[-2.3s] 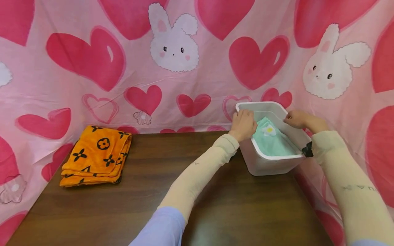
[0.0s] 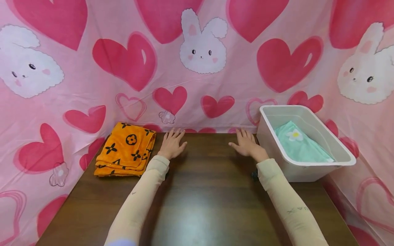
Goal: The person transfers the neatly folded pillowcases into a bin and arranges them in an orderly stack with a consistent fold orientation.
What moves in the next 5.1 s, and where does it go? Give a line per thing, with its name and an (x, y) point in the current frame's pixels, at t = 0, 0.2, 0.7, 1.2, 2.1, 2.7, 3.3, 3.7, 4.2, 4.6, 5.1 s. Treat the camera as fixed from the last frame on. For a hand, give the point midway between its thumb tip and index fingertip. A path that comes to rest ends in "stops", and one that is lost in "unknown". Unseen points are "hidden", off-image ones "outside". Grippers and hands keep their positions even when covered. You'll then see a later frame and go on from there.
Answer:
folded orange pillowcase with black pattern: (126, 150) (126, 150) (126, 150) (126, 150) (128, 148) (127, 149) (130, 151) (131, 153) (133, 155) (136, 159) (137, 159)
left hand: (186, 137) (182, 140) (171, 146) (150, 147) (110, 145) (104, 147) (111, 153) (108, 150) (115, 158) (118, 160) (121, 162)
right hand: (234, 136) (231, 141) (218, 150) (200, 152) (163, 152) (145, 156) (144, 157) (144, 160) (144, 163) (148, 166) (150, 166)

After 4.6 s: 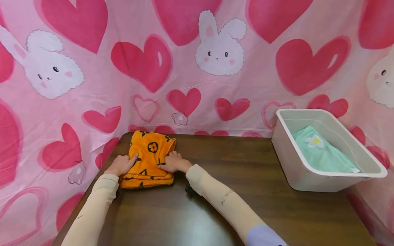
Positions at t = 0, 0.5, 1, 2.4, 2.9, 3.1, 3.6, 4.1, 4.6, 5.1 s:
folded orange pillowcase with black pattern: (149, 159) (150, 159) (155, 159) (161, 158) (168, 154) (170, 153) (175, 152) (181, 153) (187, 154) (194, 154)
left hand: (132, 160) (134, 163) (136, 162) (143, 160) (148, 155) (151, 154) (155, 153) (161, 153) (168, 153) (175, 152)
right hand: (161, 167) (163, 168) (167, 163) (175, 158) (181, 155) (184, 154) (188, 153) (194, 154) (200, 154) (206, 153)

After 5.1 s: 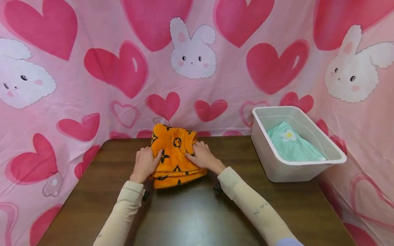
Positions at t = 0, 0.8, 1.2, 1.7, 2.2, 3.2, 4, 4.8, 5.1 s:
folded orange pillowcase with black pattern: (175, 155) (182, 152) (185, 152) (190, 150) (195, 149) (203, 142) (211, 134) (222, 127) (229, 126)
left hand: (156, 155) (165, 153) (168, 151) (173, 149) (178, 147) (186, 139) (192, 132) (204, 124) (211, 122)
right hand: (187, 154) (195, 151) (198, 149) (203, 147) (206, 145) (214, 137) (222, 131) (234, 122) (238, 120)

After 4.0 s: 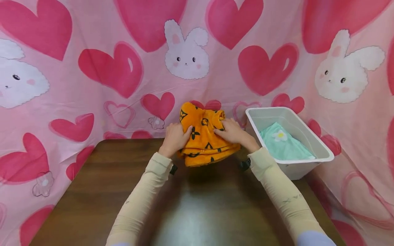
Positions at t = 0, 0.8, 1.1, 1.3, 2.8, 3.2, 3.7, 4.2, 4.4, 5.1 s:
folded orange pillowcase with black pattern: (204, 134) (215, 127) (222, 126) (224, 126) (252, 109) (261, 102) (270, 103) (278, 108) (279, 111) (298, 103)
left hand: (186, 132) (198, 123) (204, 122) (206, 122) (233, 104) (241, 97) (250, 99) (261, 100) (266, 99) (283, 97)
right hand: (215, 131) (227, 122) (231, 120) (233, 119) (264, 102) (273, 94) (282, 95) (290, 95) (294, 97) (317, 93)

